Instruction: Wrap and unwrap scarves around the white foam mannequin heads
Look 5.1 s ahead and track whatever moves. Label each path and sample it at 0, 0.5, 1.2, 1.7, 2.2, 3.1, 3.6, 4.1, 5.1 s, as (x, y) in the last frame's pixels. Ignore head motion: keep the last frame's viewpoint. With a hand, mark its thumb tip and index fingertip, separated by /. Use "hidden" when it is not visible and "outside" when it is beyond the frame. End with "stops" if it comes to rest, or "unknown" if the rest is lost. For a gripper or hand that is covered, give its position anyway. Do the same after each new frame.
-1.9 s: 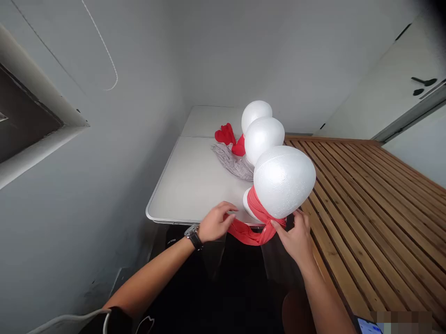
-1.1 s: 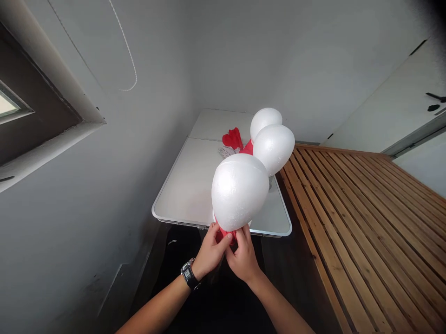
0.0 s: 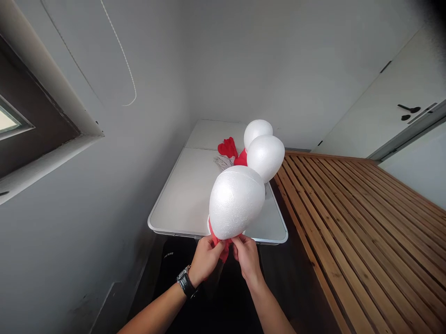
white foam mannequin head: (236, 202) (236, 202) (236, 202) (236, 202) (236, 202) (236, 202) (236, 202) (213, 173) (188, 141)
coral scarf: (222, 245) (214, 258) (206, 235) (210, 238) (208, 224) (207, 181) (237, 188) stops
left hand: (226, 240)/(225, 253) (224, 235)/(229, 246) (207, 224)/(209, 232) (217, 228)/(219, 235) (208, 223)/(210, 228) (201, 188)/(203, 191) (218, 221)/(213, 201) unknown
right hand: (229, 231)/(234, 248) (234, 230)/(233, 244) (251, 225)/(250, 227) (248, 224)/(249, 229) (244, 222)/(250, 228) (260, 196)/(261, 191) (250, 220)/(248, 209) (242, 231)/(239, 217) (263, 207)/(272, 198)

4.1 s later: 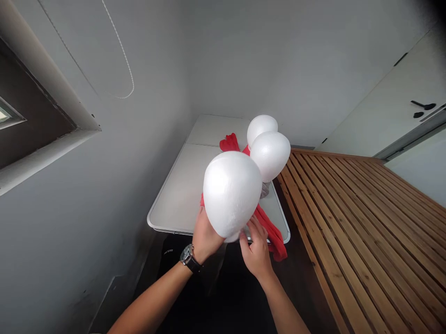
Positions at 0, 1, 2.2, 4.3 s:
white foam mannequin head: (216, 173) (189, 137) stops
white foam mannequin head: (270, 156) (270, 156) (269, 159) (235, 199)
light grey scarf: (265, 189) (265, 189) (265, 189) (227, 256)
right hand: (243, 232)/(241, 217) (266, 207)/(275, 198) (249, 175)/(271, 173) (226, 230)/(242, 214)

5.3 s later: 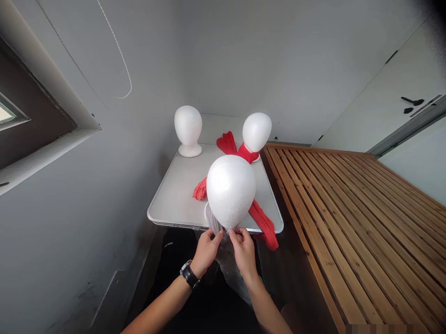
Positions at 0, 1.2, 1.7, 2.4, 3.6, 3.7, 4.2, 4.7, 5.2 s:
white foam mannequin head: (231, 192) (231, 192) (231, 192) (231, 192) (231, 192) (231, 192) (231, 192) (229, 199) (171, 141)
light grey scarf: (226, 249) (222, 255) (207, 224) (209, 234) (264, 241) (272, 221) (263, 225) (256, 210) (256, 210)
left hand: (225, 229)/(227, 230) (218, 225)/(221, 226) (207, 218)/(210, 223) (216, 225)/(214, 231) (193, 200)/(190, 207) (196, 183)/(188, 188) (209, 194)/(203, 192) (235, 234)/(229, 207) (186, 170)/(180, 159)
right hand: (230, 230)/(231, 235) (231, 224)/(233, 241) (246, 217)/(247, 233) (218, 229)/(216, 253) (272, 209)/(274, 219) (267, 196)/(273, 197) (256, 200)/(260, 202) (233, 227)/(242, 206) (236, 231)/(234, 214)

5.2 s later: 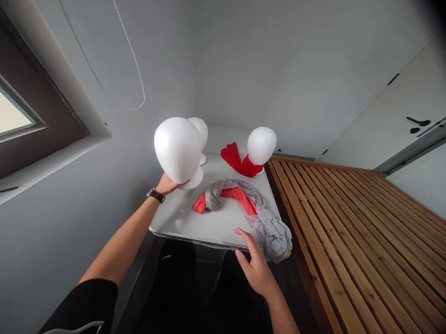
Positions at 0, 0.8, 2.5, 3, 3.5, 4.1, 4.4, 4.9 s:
white foam mannequin head: (261, 148) (261, 148) hidden (350, 152) (282, 183) (239, 203) stops
bright red scarf: (238, 162) (238, 162) hidden (286, 245) (223, 257) (225, 244) (225, 245) (224, 241)
right hand: (239, 250)/(238, 230) (252, 200)/(250, 193) unknown

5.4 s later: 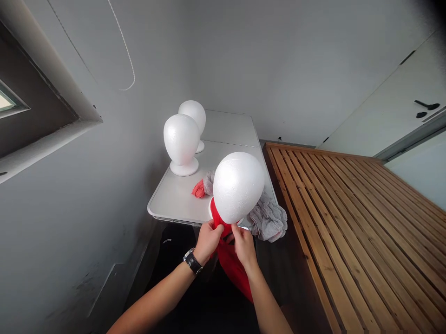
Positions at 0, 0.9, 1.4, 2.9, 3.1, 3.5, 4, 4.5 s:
bright red scarf: (224, 238) (218, 236) (215, 234) (215, 217) (216, 215) (211, 231) (208, 219) (211, 229)
left hand: (225, 226)/(226, 228) (208, 219)/(210, 214) (202, 215)/(205, 212) (223, 224)/(220, 221) (224, 219)/(221, 225) (212, 221)/(213, 224) (205, 221)/(209, 220) (218, 232)/(216, 241)

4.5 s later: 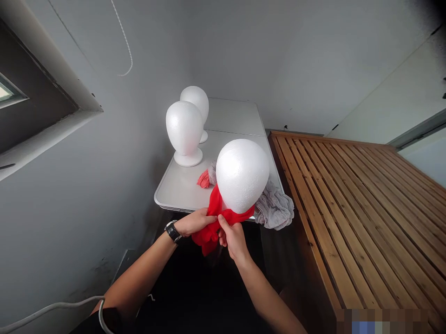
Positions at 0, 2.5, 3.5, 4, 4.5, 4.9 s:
white foam mannequin head: (242, 176) (242, 176) (159, 165) (166, 164) (170, 169) (167, 162)
bright red scarf: (216, 218) (253, 169) stops
left hand: (224, 221)/(222, 229) (225, 200)/(219, 178) (180, 188)/(169, 181) (180, 197)/(163, 181) (199, 202)/(181, 195) (189, 190)/(169, 181)
right hand: (219, 215)/(218, 233) (259, 192)/(258, 181) (234, 219)/(232, 208) (234, 220)/(232, 208) (226, 216)/(230, 203) (226, 214)/(231, 203)

